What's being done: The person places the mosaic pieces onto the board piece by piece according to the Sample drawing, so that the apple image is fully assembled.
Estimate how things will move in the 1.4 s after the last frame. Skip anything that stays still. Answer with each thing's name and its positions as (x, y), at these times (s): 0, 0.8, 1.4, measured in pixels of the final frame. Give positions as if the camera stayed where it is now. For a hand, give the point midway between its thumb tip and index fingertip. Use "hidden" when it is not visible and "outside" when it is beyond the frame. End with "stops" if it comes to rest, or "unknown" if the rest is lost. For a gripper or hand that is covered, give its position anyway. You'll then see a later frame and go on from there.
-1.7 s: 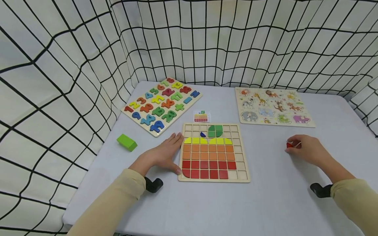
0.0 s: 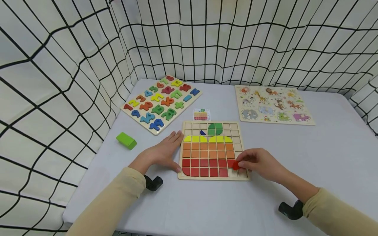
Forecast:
red quarter-circle mosaic piece: (236, 165) (232, 172) (232, 172)
right hand: (229, 163) (225, 171) (225, 173)

